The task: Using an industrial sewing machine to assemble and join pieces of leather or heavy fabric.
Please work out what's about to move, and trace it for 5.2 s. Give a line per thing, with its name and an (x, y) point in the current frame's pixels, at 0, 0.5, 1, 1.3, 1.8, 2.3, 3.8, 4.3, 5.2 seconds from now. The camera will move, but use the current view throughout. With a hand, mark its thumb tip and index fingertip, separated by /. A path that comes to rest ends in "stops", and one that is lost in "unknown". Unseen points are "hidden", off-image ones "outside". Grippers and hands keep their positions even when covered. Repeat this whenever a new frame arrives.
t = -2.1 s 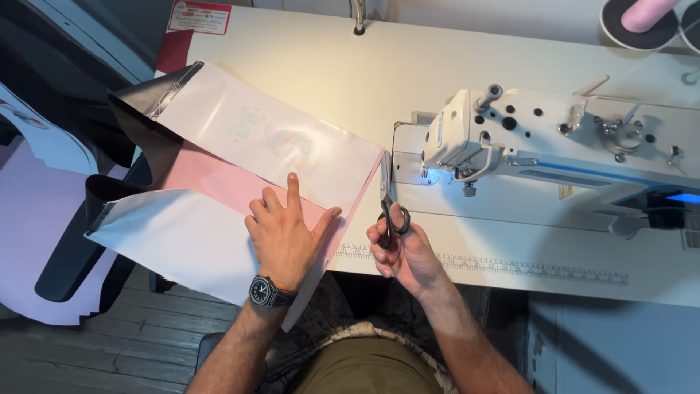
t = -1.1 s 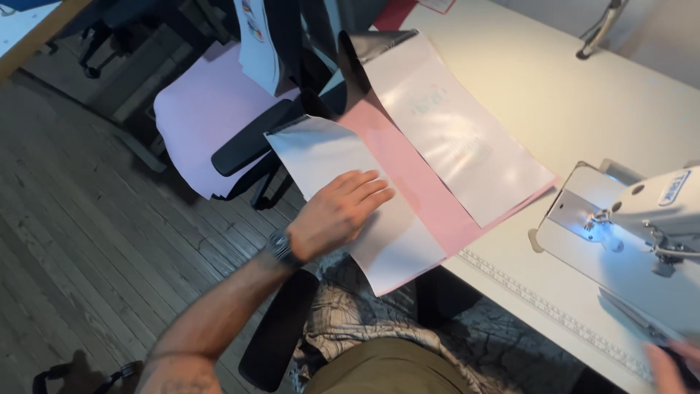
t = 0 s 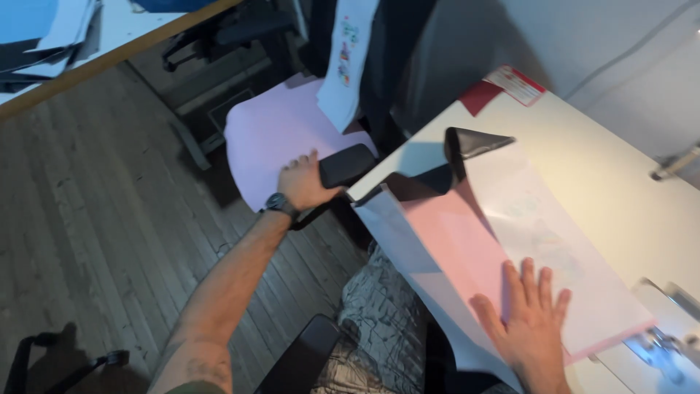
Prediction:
pink, white and black sewn bag: (487, 241) (509, 243) (533, 235) (520, 256) (517, 257) (539, 259) (511, 202) (502, 215) (460, 230)
black office chair with armrests: (306, 126) (295, 132) (259, 151) (215, 172) (179, 181) stops
left hand: (344, 185)/(310, 151) (309, 211)/(275, 194) (304, 217)/(264, 213) (293, 206)/(247, 205) (437, 336)/(456, 295) (445, 332)/(459, 287) (406, 150)/(376, 162) (384, 174)/(368, 142) (368, 156)/(365, 156)
right hand: (476, 299)/(509, 267) (521, 303)/(538, 261) (546, 299)/(566, 264) (512, 302)/(540, 272) (482, 274)/(519, 251) (475, 278)/(537, 259) (403, 205)/(449, 172) (395, 226)/(435, 182) (451, 248)/(475, 223)

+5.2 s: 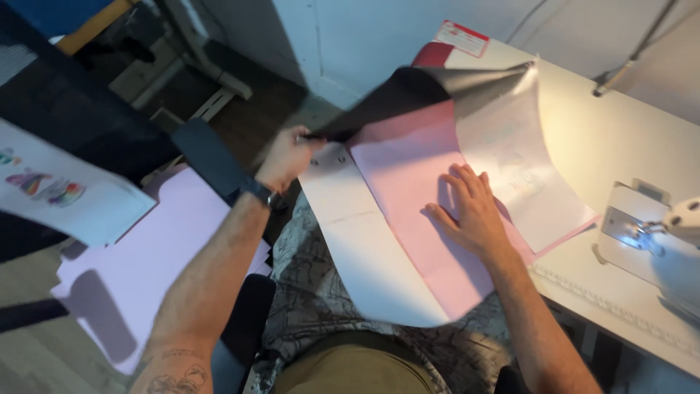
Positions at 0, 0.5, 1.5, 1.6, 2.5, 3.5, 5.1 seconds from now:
pink, white and black sewn bag: (432, 192) (488, 235) (483, 247) (483, 256) (482, 270) (500, 282) (470, 252)
left hand: (326, 147)/(322, 148) (364, 219)/(366, 228) (344, 213)/(360, 229) (342, 210)/(357, 233) (347, 205)/(342, 239) (442, 251)/(440, 217) (375, 152)/(376, 180)
right hand: (430, 210)/(444, 181) (451, 207)/(458, 181) (403, 222)/(419, 202) (402, 223)/(419, 205) (412, 265)/(428, 259) (468, 249)/(488, 252) (410, 165)/(407, 162)

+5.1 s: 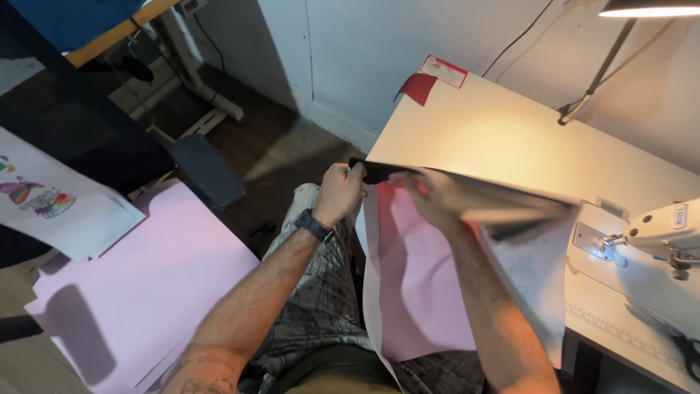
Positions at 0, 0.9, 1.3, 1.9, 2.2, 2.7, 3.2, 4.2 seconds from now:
pink, white and black sewn bag: (454, 263) (448, 253) (455, 254) (451, 239) (450, 248) (467, 244) (453, 260) (460, 276)
left hand: (363, 167)/(362, 193) (363, 175)/(360, 173) (366, 166)/(360, 166) (379, 185)/(376, 174) (358, 217)/(368, 218) (368, 251)/(378, 232) (370, 282)/(374, 252) (372, 295)/(375, 267)
right hand: (395, 179)/(392, 176) (382, 187)/(386, 175) (383, 193)/(386, 183) (422, 160)/(431, 142) (410, 167)/(407, 150) (479, 136)/(444, 147) (436, 190)/(455, 172) (445, 199)/(458, 193)

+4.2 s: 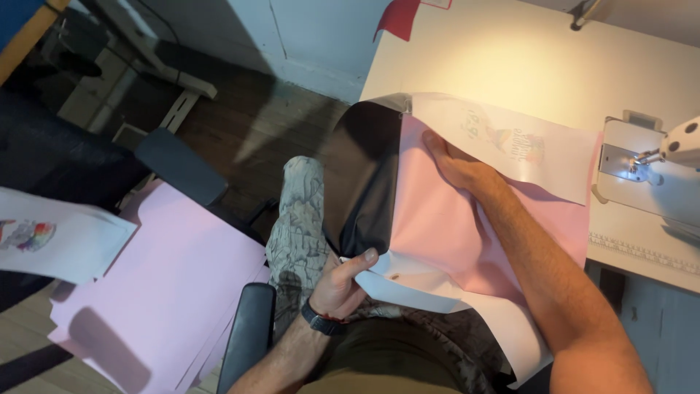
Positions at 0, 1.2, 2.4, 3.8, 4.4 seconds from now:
pink, white and black sewn bag: (465, 213) (455, 207) (473, 221) (495, 212) (478, 168)
left hand: (373, 257)/(371, 227) (341, 281)/(344, 253) (365, 210)/(315, 129) (374, 162)/(367, 158) (345, 194)/(350, 190)
right hand: (435, 133)/(449, 122) (415, 113)/(432, 105) (410, 162)/(434, 115) (448, 119)/(451, 114) (429, 120)/(415, 94)

